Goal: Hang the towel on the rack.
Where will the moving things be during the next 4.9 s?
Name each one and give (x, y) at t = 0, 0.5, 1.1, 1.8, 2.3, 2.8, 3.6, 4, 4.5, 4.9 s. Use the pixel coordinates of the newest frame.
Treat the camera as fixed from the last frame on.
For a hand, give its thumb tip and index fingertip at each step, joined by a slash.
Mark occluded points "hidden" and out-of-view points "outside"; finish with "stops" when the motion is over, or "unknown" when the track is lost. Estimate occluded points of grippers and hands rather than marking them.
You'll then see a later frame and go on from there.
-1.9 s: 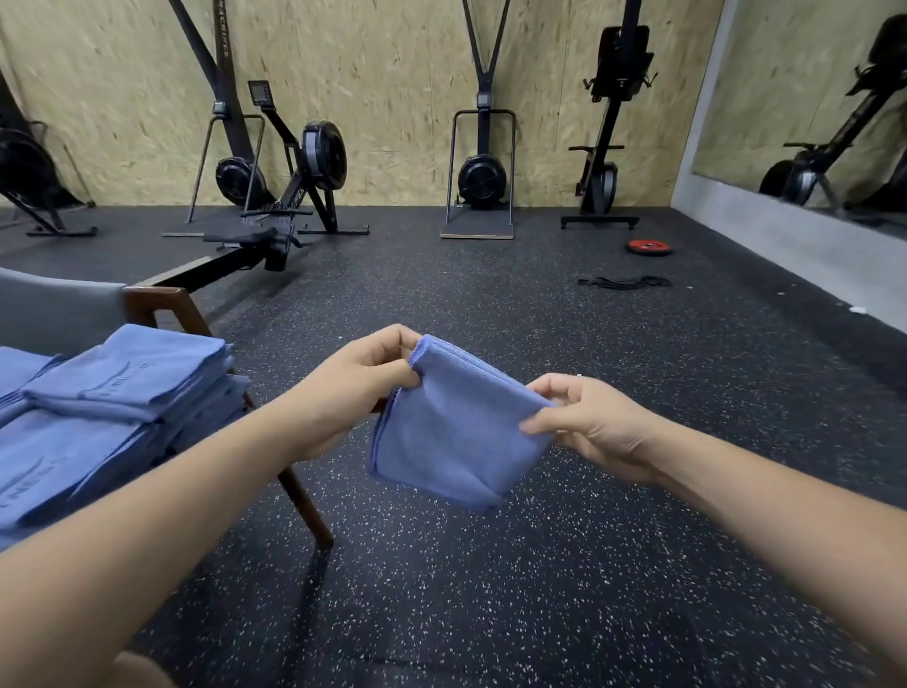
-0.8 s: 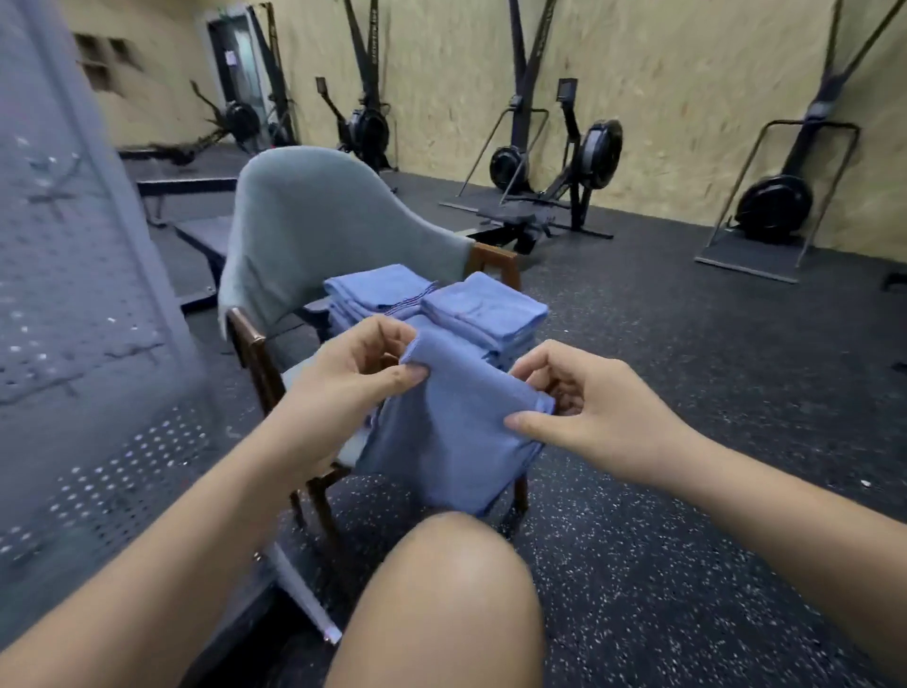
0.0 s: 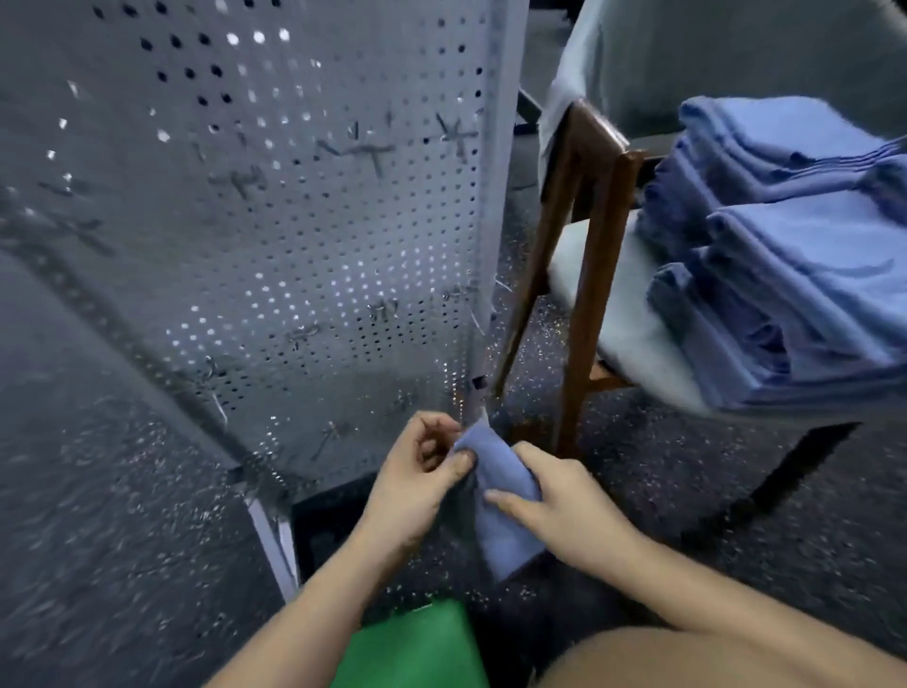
blue towel: (496, 489) (500, 491) (469, 434) (436, 423) stops
blue towel: (829, 255) (829, 255) (829, 255) (829, 255) (829, 255) (823, 279) (492, 500) (451, 525) (419, 483) (382, 463)
left hand: (463, 461)/(460, 439) (490, 458)/(492, 456) (449, 408)/(453, 404) (556, 366)/(558, 367) (759, 178)/(746, 177) (842, 194)/(834, 167) (467, 456)/(457, 460) (443, 496)/(430, 512) (415, 468)/(409, 491) (382, 426)/(383, 403)
right hand: (488, 498)/(517, 488) (502, 480)/(519, 463) (478, 434)/(477, 419) (554, 447)/(549, 440) (835, 326)/(824, 331) outside/(889, 253) (511, 493)/(535, 477) (469, 523)/(478, 505) (440, 490)/(451, 475) (407, 455)/(417, 439)

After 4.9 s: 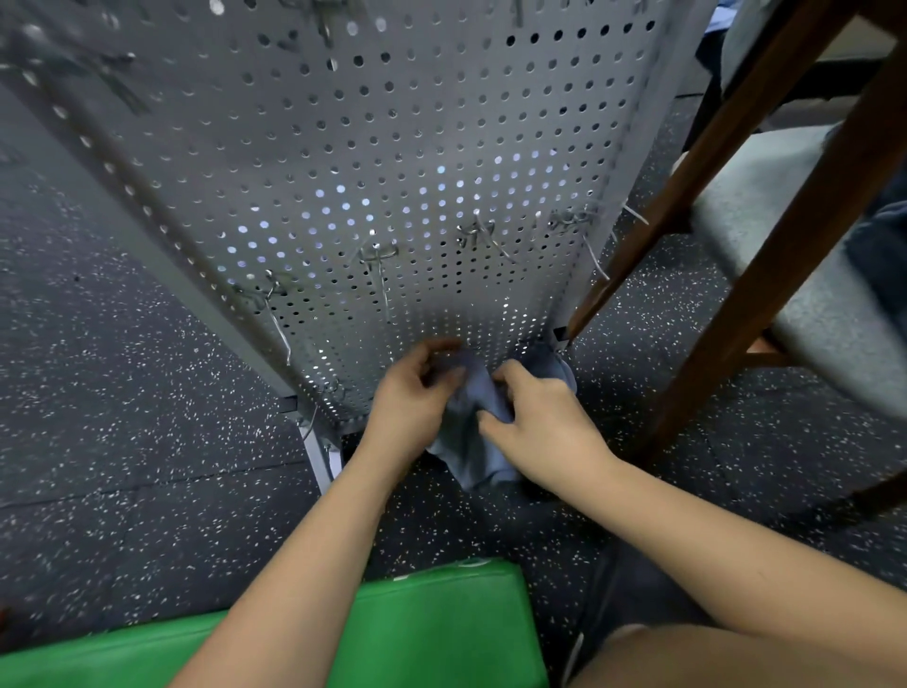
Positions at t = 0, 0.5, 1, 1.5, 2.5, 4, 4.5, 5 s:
blue towel: (471, 426) (459, 411) (454, 387) stops
blue towel: outside outside outside outside outside (369, 437) (373, 437) (380, 442)
left hand: (454, 371)/(458, 345) (442, 367)/(450, 355) (498, 360)/(499, 359) outside outside (349, 387)/(361, 371) (369, 377)/(380, 368) (382, 381)/(366, 370)
right hand: (484, 410)/(496, 393) (461, 393)/(460, 374) (574, 401)/(567, 390) outside outside (380, 421)/(393, 409) (378, 411)/(390, 378) (445, 416)/(440, 401)

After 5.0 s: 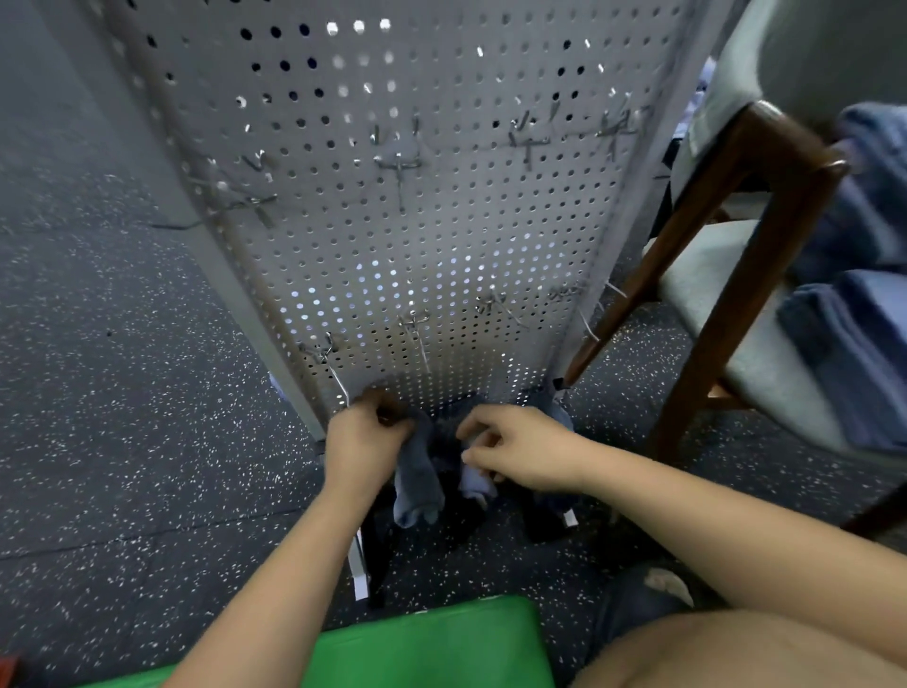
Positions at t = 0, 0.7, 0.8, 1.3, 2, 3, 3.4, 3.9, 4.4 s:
blue towel: (872, 326) (872, 326) (872, 326) outside (855, 399) (338, 546) (329, 509) (331, 503) (331, 511)
left hand: (410, 424)/(395, 415) (876, 347)/(884, 341) outside outside/(896, 261) (804, 387)/(794, 350) (340, 489)/(326, 476) (325, 461)/(324, 447) (338, 463)/(320, 474) (338, 467)/(317, 486)
right hand: (468, 453)/(463, 441) outside outside outside (831, 377)/outside (358, 504)/(371, 500) (334, 464)/(345, 463) (333, 484)/(351, 463) (375, 484)/(360, 480)

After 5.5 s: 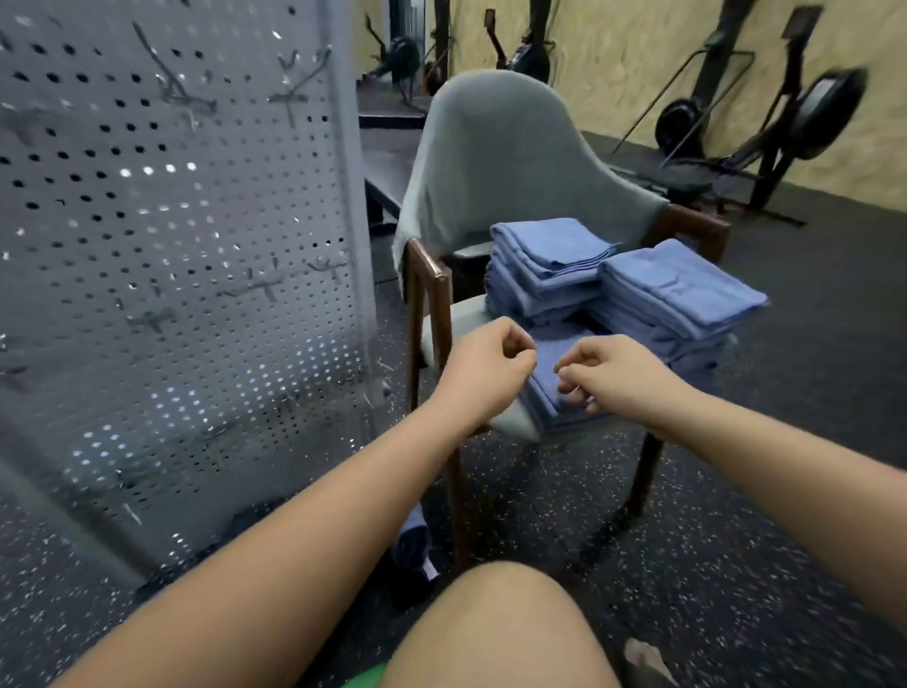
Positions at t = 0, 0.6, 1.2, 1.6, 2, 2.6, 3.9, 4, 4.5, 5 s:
blue towel: (556, 362) (582, 362) (569, 434) (444, 494) (382, 458) (369, 428) (367, 402) stops
blue towel: hidden hidden (568, 369) (568, 369) (568, 369) (568, 369) (566, 377) (569, 378) (546, 402) (407, 502)
left hand: (527, 354)/(531, 354) (538, 334)/(523, 346) (525, 411)/(517, 405) (416, 450)/(409, 459) (381, 401)/(379, 382) (344, 384)/(344, 381) (532, 357)/(527, 357) (541, 360)/(536, 353) (548, 398)/(540, 395) (376, 450)/(361, 466)
right hand: (572, 374)/(560, 379) (597, 368)/(592, 379) (527, 406)/(573, 408) (434, 457)/(466, 451) (395, 424)/(414, 421) (367, 410)/(373, 395) (592, 388)/(588, 391) (585, 374)/(592, 386) (514, 372)/(540, 384) (413, 466)/(431, 456)

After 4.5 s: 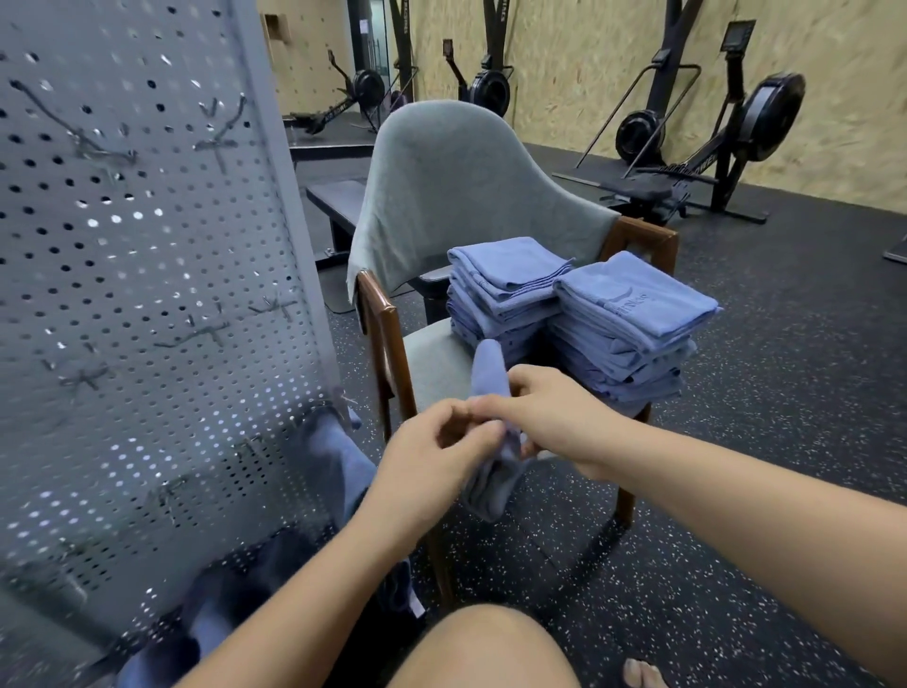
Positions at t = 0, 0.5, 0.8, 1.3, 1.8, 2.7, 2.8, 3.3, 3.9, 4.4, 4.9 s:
blue towel: (492, 433) (359, 552) (300, 548) (249, 498) (264, 480) stops
blue towel with logo: (638, 295) (638, 295) (638, 295) (638, 295) (638, 295) (619, 295) (619, 293) (635, 300) (500, 385) (249, 601) (203, 562)
left hand: (500, 426)/(494, 422) (328, 497)/(314, 515) (290, 491)/(285, 478) (225, 445)/(228, 432) (276, 410)/(279, 407) (581, 281)/(569, 272) (584, 284)/(566, 276) (626, 280)/(610, 274) (458, 356)/(439, 327) (172, 565)/(176, 563) (137, 517)/(146, 502)
right hand: (466, 401)/(495, 411) (367, 510)/(384, 497) (317, 499)/(341, 492) (258, 466)/(251, 446) (318, 445)/(307, 435) (667, 322)/(657, 316) (665, 324)/(657, 320) (649, 272)/(654, 304) (496, 365)/(537, 367) (218, 555)/(243, 554) (174, 526)/(197, 517)

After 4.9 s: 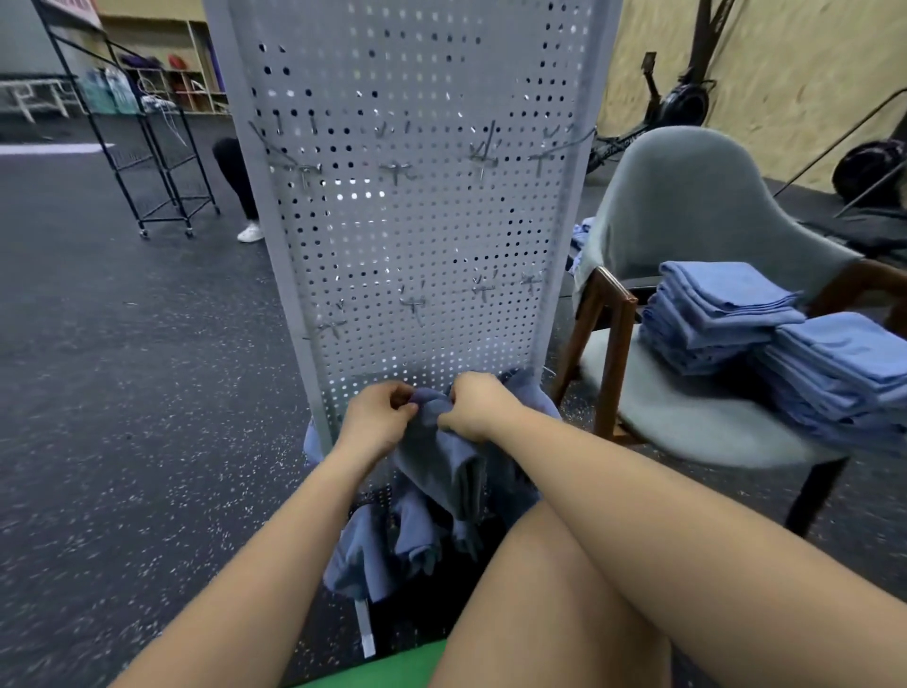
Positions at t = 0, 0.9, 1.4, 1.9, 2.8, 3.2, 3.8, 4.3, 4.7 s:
blue towel with logo: (439, 454) (426, 448) (437, 452) (434, 431) stops
blue towel: (850, 349) (850, 349) (850, 349) (850, 349) (852, 348) (860, 357) (722, 405) (499, 460) (394, 476)
left hand: (413, 407)/(419, 399) (398, 401)/(410, 385) (405, 407)/(402, 400) (513, 390)/(516, 393) (815, 331)/(803, 343) (880, 341)/(862, 344) (731, 341)/(718, 320) (466, 411)/(459, 424) (373, 424)/(382, 421)
right hand: (445, 418)/(463, 416) (440, 415)/(444, 412) (444, 424)/(429, 414) (556, 404)/(543, 400) (878, 365)/(870, 374) outside (746, 376)/(789, 378) (497, 422)/(526, 416) (399, 433)/(412, 430)

